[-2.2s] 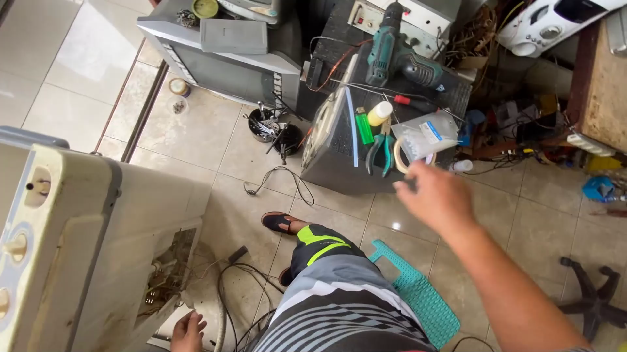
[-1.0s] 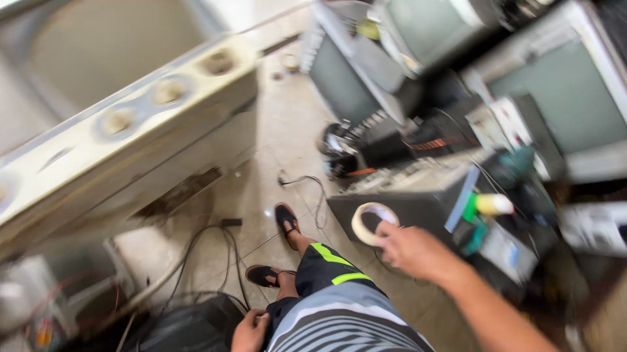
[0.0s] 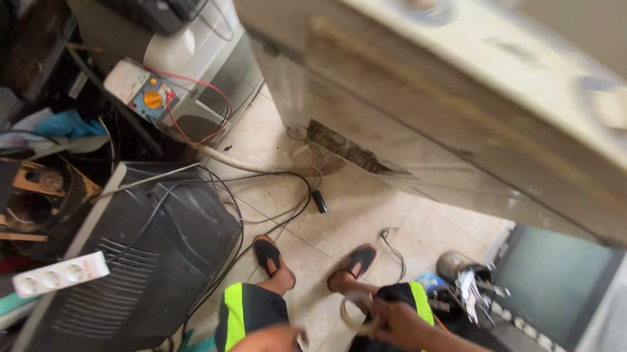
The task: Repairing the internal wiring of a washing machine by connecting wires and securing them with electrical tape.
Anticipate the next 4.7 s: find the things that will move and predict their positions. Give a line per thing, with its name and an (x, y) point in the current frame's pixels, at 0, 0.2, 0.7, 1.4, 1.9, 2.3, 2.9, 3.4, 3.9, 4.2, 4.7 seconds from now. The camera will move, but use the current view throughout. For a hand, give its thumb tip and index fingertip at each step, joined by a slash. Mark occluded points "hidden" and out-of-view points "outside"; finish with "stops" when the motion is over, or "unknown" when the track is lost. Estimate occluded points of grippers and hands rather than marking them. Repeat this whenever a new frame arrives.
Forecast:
roll of cream masking tape: (360, 312) (327, 216) (290, 184) (292, 186) (292, 186) (292, 186) (292, 186) (291, 187) (306, 170) (309, 166) (308, 161)
bundle of thin coloured wires with plastic-wrapped end: (316, 168) (316, 168) (313, 158) (309, 156) stops
left hand: (302, 330)/(307, 316) (300, 220)/(297, 209) (305, 153)/(305, 144) (298, 148)/(298, 144) (301, 144)/(295, 141) (300, 145)/(293, 141) (303, 149)/(297, 149) stops
right hand: (372, 323)/(373, 317) (332, 230)/(334, 224) (298, 198)/(294, 184) (306, 148)/(304, 144) (303, 155)/(302, 156) (304, 147)/(305, 153) (305, 148)/(303, 153) (295, 184)/(301, 182) (300, 171)/(307, 171) (307, 167)/(307, 164) (308, 161)/(312, 160)

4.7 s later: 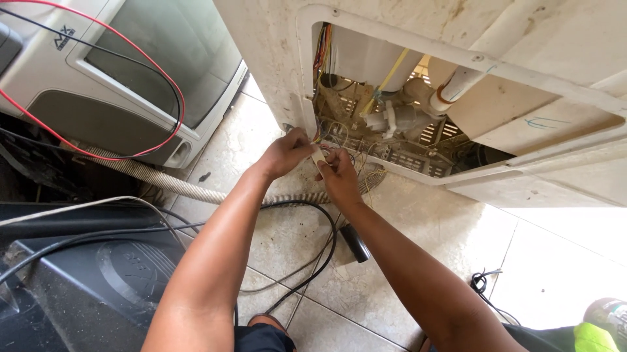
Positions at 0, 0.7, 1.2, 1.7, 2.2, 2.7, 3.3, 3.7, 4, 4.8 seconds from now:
roll of cream masking tape: (320, 160) (310, 145) (299, 138) (298, 133) (301, 128) (330, 164) (319, 161) (319, 163) (309, 150) (298, 148)
bundle of thin coloured wires with plastic-wrapped end: (318, 145) (319, 149) (319, 154) (314, 160) (315, 154) (313, 148) (312, 146) (315, 148) (317, 148) (321, 152)
left hand: (313, 152)/(307, 144) (321, 151)/(310, 149) (322, 157)/(317, 155) (313, 166)/(312, 161) (310, 161)/(308, 156) (311, 158)/(308, 147) (315, 148)/(307, 149) (317, 148)/(307, 148) (320, 154)/(309, 156) (323, 159)/(309, 158)
right hand: (321, 162)/(327, 161) (314, 153)/(314, 151) (318, 144)/(324, 149) (297, 139)/(314, 128) (306, 126)/(310, 127) (331, 157)/(335, 167) (316, 146)/(317, 158) (307, 164)/(318, 160) (317, 154)/(315, 148) (330, 135)/(317, 147)

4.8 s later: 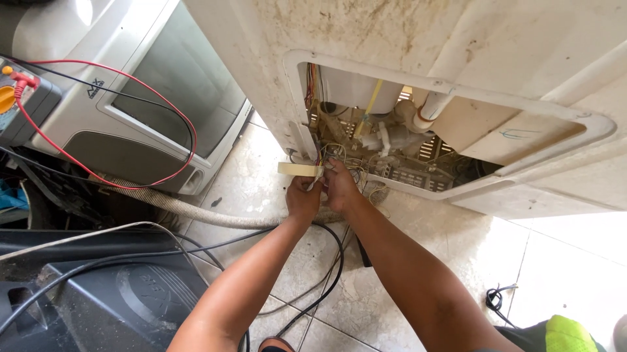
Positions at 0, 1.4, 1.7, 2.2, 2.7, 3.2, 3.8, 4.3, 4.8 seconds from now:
roll of cream masking tape: (299, 170) (317, 186) (321, 196) (316, 197) (379, 232) (434, 262) (439, 258) (444, 255) (444, 255)
bundle of thin coloured wires with plastic-wrapped end: (321, 173) (318, 169) (321, 170) (326, 171) (334, 175) (336, 176) (344, 192) stops
left hand: (323, 179)/(311, 179) (311, 175)/(311, 166) (326, 178)/(316, 169) (318, 171)/(310, 166) (312, 175)/(311, 170) (319, 173)/(311, 157) (361, 200)/(360, 218) (354, 204)/(358, 207) (373, 226)/(365, 213)
right hand: (328, 157)/(317, 168) (317, 181)/(321, 175) (317, 179)/(317, 179) (311, 196)/(309, 197) (388, 279)/(391, 273) (410, 268)/(406, 230) (353, 235)/(349, 225) (383, 237)/(379, 211) (411, 167)/(406, 164)

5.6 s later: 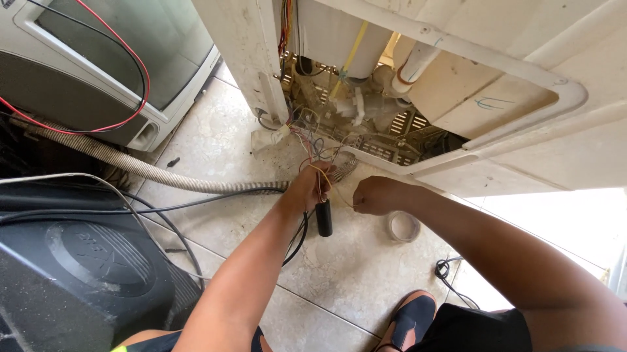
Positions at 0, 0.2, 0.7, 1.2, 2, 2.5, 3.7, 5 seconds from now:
left hand: (331, 165)/(335, 171) (329, 174)/(338, 181) (325, 184)/(328, 196) (324, 181)/(328, 191) (320, 170)/(320, 176) (330, 168)/(321, 177) (315, 167)/(317, 172) (320, 174)/(324, 164)
right hand: (356, 208)/(362, 211) (356, 197)/(359, 195) (345, 172)/(335, 149) (345, 229)/(325, 196) (370, 124)/(368, 124) (362, 123)/(360, 136) (341, 160)/(344, 161) (313, 154)/(309, 167)

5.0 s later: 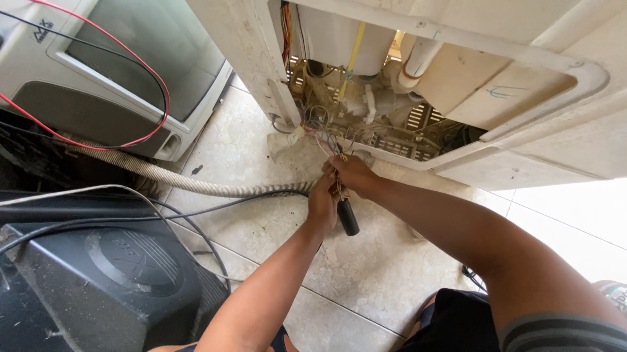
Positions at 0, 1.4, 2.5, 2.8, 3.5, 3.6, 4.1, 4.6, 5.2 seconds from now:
roll of cream masking tape: (415, 233) (415, 233) (350, 177) (344, 178) (345, 180) (345, 176) (345, 175) (310, 173) (350, 172)
left hand: (335, 174)/(338, 164) (345, 180)/(346, 175) (321, 169)/(334, 184) (324, 177)/(332, 177) (330, 173)/(332, 187) (329, 172)/(333, 186) (325, 176)/(336, 185) (332, 181)/(334, 187) (334, 177)/(337, 185)
right hand: (326, 155)/(324, 168) (332, 170)/(343, 186) (351, 178)/(352, 183) (346, 178)/(342, 179) (345, 178)/(349, 184) (348, 176)/(348, 180) (344, 174)/(342, 170) (318, 173)/(321, 163) (344, 166)/(362, 175)

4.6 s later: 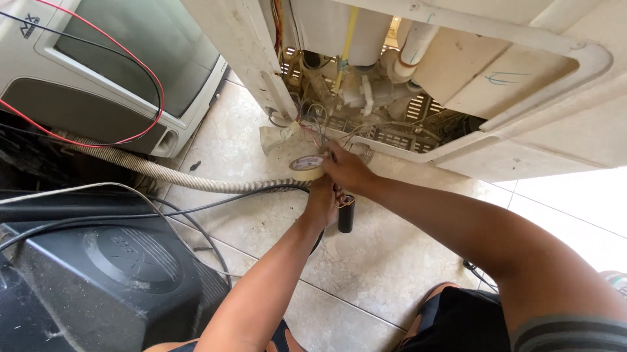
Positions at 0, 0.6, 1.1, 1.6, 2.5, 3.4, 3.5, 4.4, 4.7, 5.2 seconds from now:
roll of cream masking tape: (307, 167) (346, 165) (333, 161) (320, 157) (350, 159) (353, 160) (351, 161) (416, 214) (423, 231) (423, 231)
bundle of thin coloured wires with plastic-wrapped end: (316, 140) (327, 146) (326, 145) (323, 140) (326, 142) (331, 140) (332, 139) (327, 138) (319, 151) (320, 107)
left hand: (331, 175)/(333, 182) (333, 171)/(336, 179) (331, 169)/(341, 174) (331, 170)/(342, 174) (328, 171)/(339, 170) (337, 150)/(339, 155) (340, 150)/(339, 156) (333, 151)/(325, 151) (312, 143)/(296, 132) (313, 112)/(308, 105)
right hand: (316, 168)/(319, 157) (342, 160)/(361, 169) (340, 164)/(346, 162) (337, 159)/(340, 152) (346, 149)/(366, 175) (347, 157)/(347, 152) (349, 156)/(349, 154) (412, 227)/(402, 195) (332, 154)/(328, 144) (316, 90)/(321, 85)

